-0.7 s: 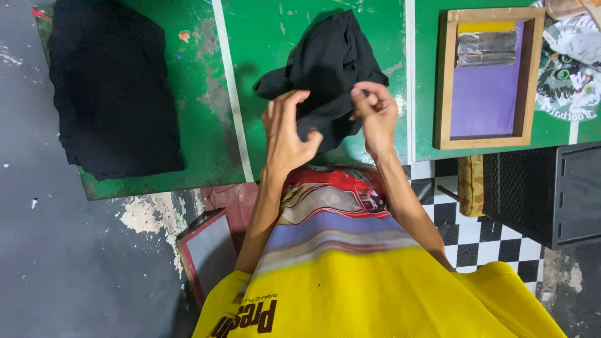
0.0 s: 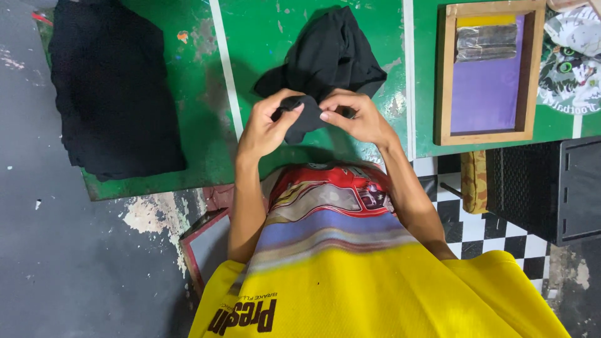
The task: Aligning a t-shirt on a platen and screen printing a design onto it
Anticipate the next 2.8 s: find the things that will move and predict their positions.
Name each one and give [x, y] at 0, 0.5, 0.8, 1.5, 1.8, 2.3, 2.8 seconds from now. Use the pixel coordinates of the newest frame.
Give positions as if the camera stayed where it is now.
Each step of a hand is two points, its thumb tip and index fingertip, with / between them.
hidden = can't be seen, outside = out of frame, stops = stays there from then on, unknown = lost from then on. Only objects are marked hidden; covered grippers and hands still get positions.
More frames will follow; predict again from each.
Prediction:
left hand: [299, 104]/[308, 101] [297, 98]/[302, 85] [300, 120]/[301, 96] [302, 90]/[296, 101] [322, 110]/[309, 72] [309, 105]/[304, 113] [319, 104]/[318, 94]
right hand: [321, 114]/[318, 111] [309, 119]/[308, 97] [323, 87]/[326, 94] [316, 102]/[320, 50] [321, 75]/[322, 68] [351, 91]/[361, 59] [342, 97]/[341, 99]

